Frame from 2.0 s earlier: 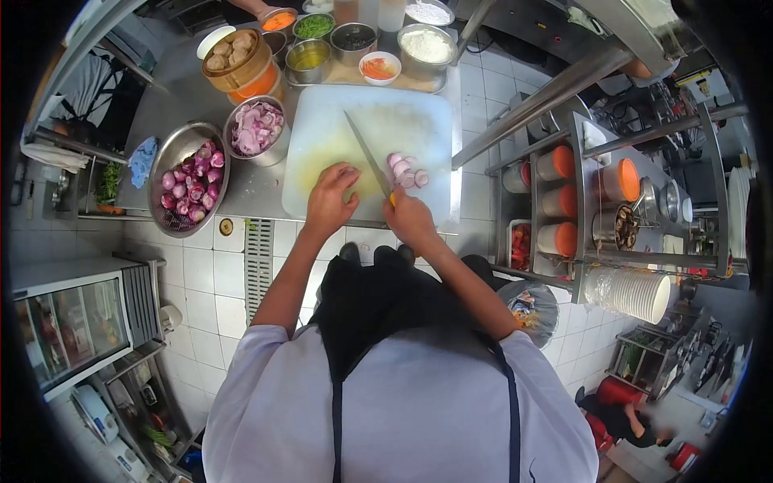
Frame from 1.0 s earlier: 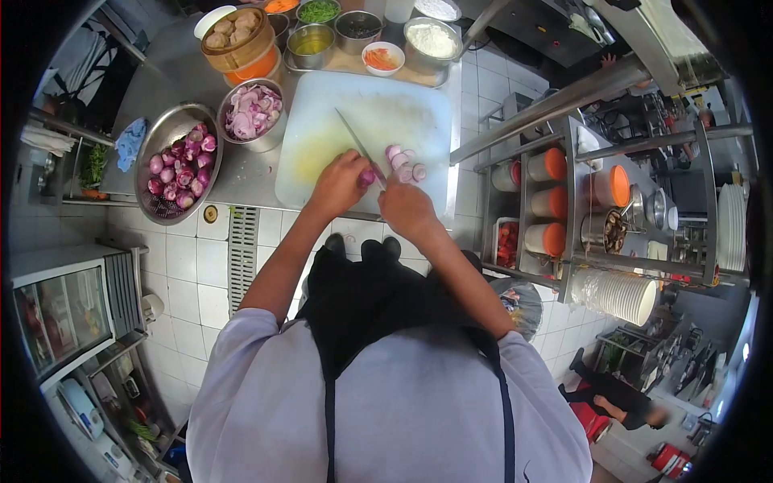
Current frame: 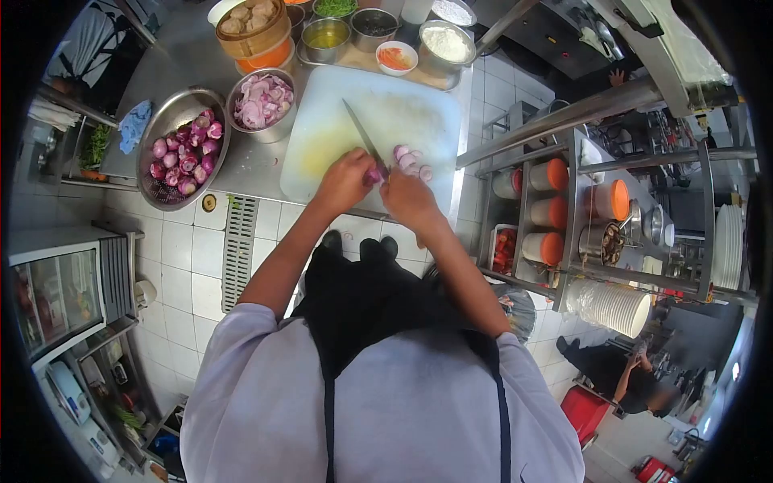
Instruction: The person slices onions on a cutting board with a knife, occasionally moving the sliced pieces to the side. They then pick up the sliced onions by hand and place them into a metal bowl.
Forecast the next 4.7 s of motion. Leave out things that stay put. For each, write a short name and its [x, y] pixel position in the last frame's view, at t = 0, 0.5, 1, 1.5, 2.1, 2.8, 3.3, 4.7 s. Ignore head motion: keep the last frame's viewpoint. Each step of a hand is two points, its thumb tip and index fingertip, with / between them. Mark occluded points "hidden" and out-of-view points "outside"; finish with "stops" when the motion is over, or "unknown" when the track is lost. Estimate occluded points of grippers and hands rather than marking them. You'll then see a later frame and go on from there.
chef's knife with yellow handle: [367, 142] [370, 135] [366, 146] [372, 158] [362, 143] [360, 138] stops
right hand: [384, 185]/[394, 182] [387, 178]/[397, 176] [380, 194]/[389, 191] [390, 205]/[399, 199] [381, 189]/[389, 184] [378, 185]/[386, 181] [377, 184]/[386, 182] [369, 187]/[379, 183]

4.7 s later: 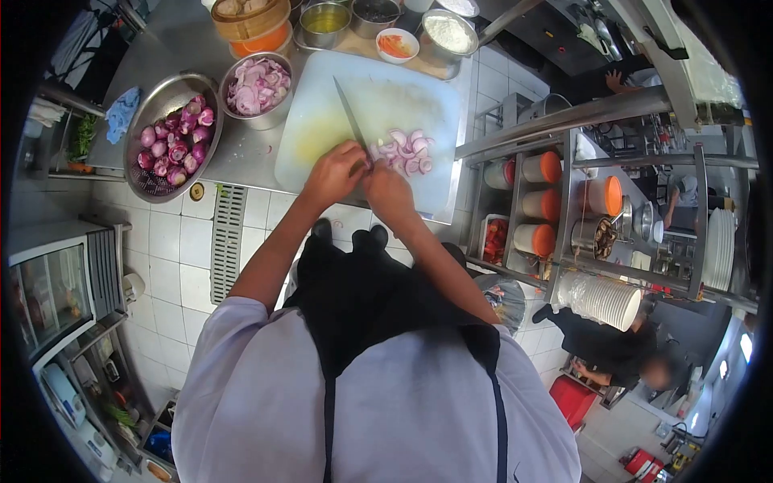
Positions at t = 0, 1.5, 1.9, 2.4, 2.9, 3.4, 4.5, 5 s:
chef's knife with yellow handle: [354, 124] [372, 143] [381, 139] [376, 151] [374, 163] [370, 146] [362, 144] [353, 129]
peeled red onion: hidden hidden [271, 124] [363, 159] [364, 157] [363, 161] [367, 170] [365, 170]
left hand: [363, 169]/[363, 159] [202, 110]/[192, 106] [286, 130]/[278, 105] [361, 160]/[356, 146] [362, 155]/[358, 151] [366, 167]/[365, 149] [363, 174]/[366, 167] [361, 173]/[364, 166]
right hand: [368, 177]/[378, 173] [391, 184]/[400, 182] [392, 183]/[404, 183] [395, 204]/[406, 202] [394, 215]/[404, 214] [391, 190]/[398, 190] [384, 193]/[390, 188] [374, 183]/[384, 176]

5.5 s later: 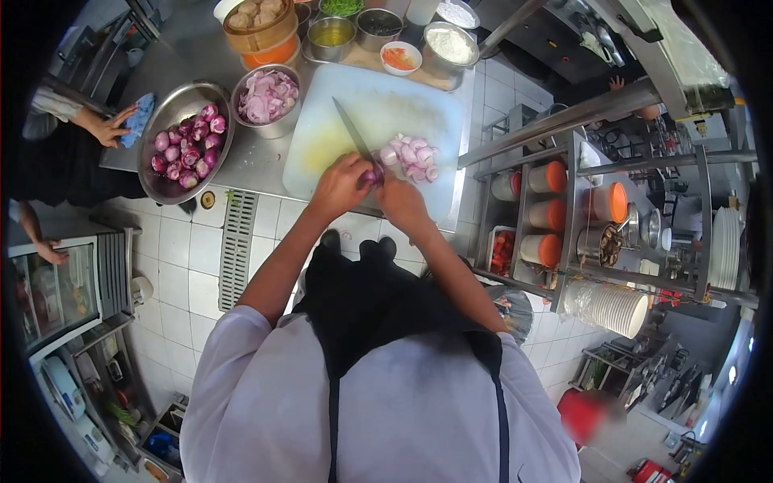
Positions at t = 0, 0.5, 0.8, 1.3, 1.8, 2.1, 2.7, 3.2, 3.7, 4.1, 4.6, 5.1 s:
chef's knife with yellow handle: [358, 139] [361, 146] [367, 156] [358, 142] [360, 145] [357, 143] [360, 133] [370, 133] [343, 158] [350, 156] [360, 155] [374, 139]
red onion half: [388, 156] [388, 156] [388, 156] [388, 156] [388, 156] [388, 156] [388, 156] hidden hidden hidden [320, 164] [341, 168]
left hand: [369, 181]/[367, 172] [367, 184]/[364, 176] [366, 183]/[367, 175] [369, 181]/[368, 175] [366, 178]/[366, 174] [364, 177]/[364, 174] [363, 179]/[363, 175] [367, 186]/[369, 176] [394, 163]/[394, 158] [402, 156]/[399, 150] [328, 164]/[323, 165] [348, 165]/[353, 167]
right hand: [379, 188]/[390, 180] [380, 197]/[389, 192] [388, 202]/[396, 196] [379, 196]/[387, 190] [380, 192]/[389, 188] [379, 191]/[387, 187] [385, 187]/[393, 184] [386, 189]/[392, 189] [374, 205]/[383, 206] [381, 202]/[388, 200] [382, 191]/[392, 190] [383, 184]/[391, 186]

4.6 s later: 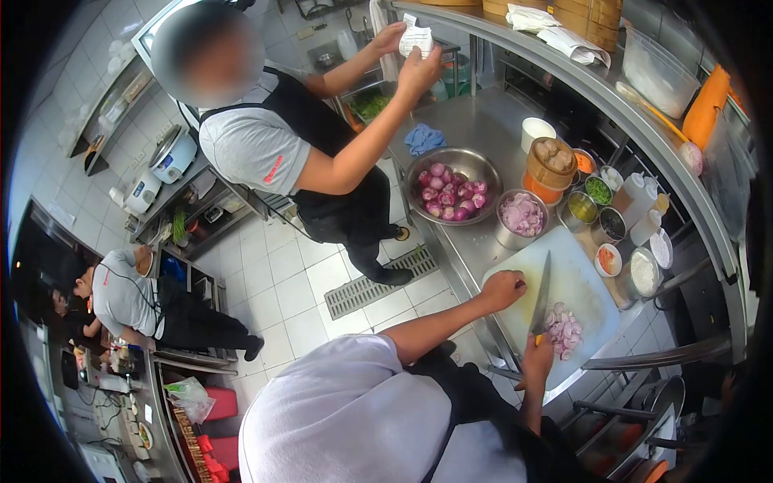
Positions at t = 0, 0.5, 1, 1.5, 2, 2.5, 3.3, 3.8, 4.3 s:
chef's knife with yellow handle: [541, 302] [557, 300] [547, 301] [544, 299] [545, 288] [545, 294] [544, 285] [546, 297] [544, 295]
red onion half: [519, 284] [523, 299] [530, 307] [532, 311] [533, 314] [534, 315] [531, 315] [529, 308] [534, 316]
left hand: [524, 288]/[520, 287] [529, 302]/[530, 306] [529, 312]/[536, 305] [529, 315]/[538, 309] [528, 316]/[536, 312] [530, 315]/[536, 310] [528, 316]/[533, 312] [527, 314]/[529, 307] [527, 316]/[533, 314]

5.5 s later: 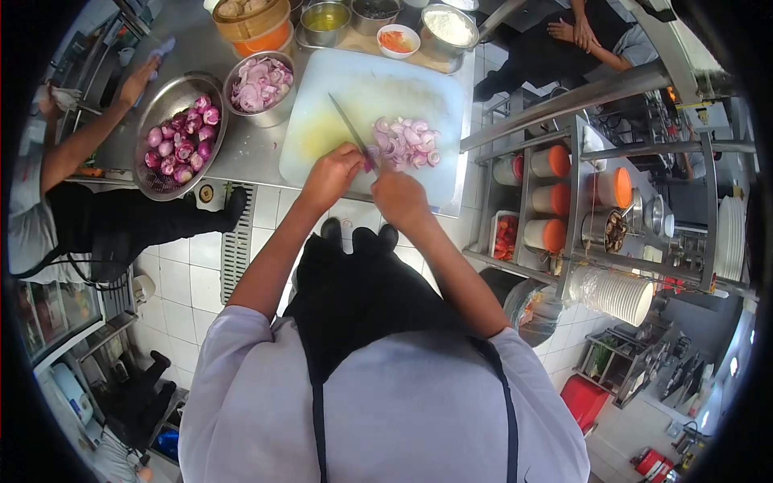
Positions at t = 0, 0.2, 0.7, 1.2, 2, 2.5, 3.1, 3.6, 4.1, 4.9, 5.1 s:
chef's knife with yellow handle: [353, 132] [349, 125] [351, 133] [348, 132] [352, 115] [356, 158] [355, 141] [355, 137] stops
left hand: [360, 165]/[362, 161] [358, 166]/[361, 162] [358, 166]/[360, 161] [358, 167]/[359, 162] [359, 169]/[363, 162] [317, 165]/[320, 152] [203, 122]/[191, 113] [196, 121]/[192, 115] [166, 130]/[161, 129] [338, 153]/[336, 133] [339, 160]/[341, 140]
right hand: [378, 182]/[387, 176] [373, 177]/[381, 172] [375, 183]/[384, 179] [376, 181]/[385, 174] [380, 171]/[389, 170] [384, 198]/[391, 192] [379, 184]/[389, 179] [374, 179]/[386, 180] [376, 180]/[388, 180] [371, 178]/[383, 183] [369, 185]/[383, 186]

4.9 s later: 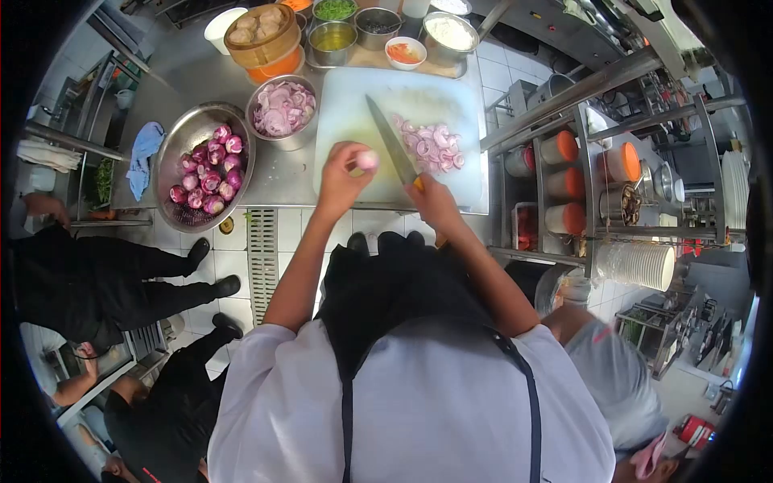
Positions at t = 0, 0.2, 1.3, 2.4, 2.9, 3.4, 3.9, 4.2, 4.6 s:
chef's knife with yellow handle: [391, 144] [389, 146] [377, 160] [391, 154] [378, 145] stops
peeled red onion: [366, 159] [372, 163] [372, 157] [390, 176] stops
left hand: [373, 166]/[369, 148] [373, 173]/[373, 154] [366, 157]/[361, 154] [388, 182]/[391, 171] stops
right hand: [406, 187]/[418, 190] [407, 193]/[420, 193] [410, 212]/[418, 209] [418, 202]/[425, 197] [407, 198]/[413, 193] [400, 184]/[411, 176] [403, 193]/[414, 187] stops

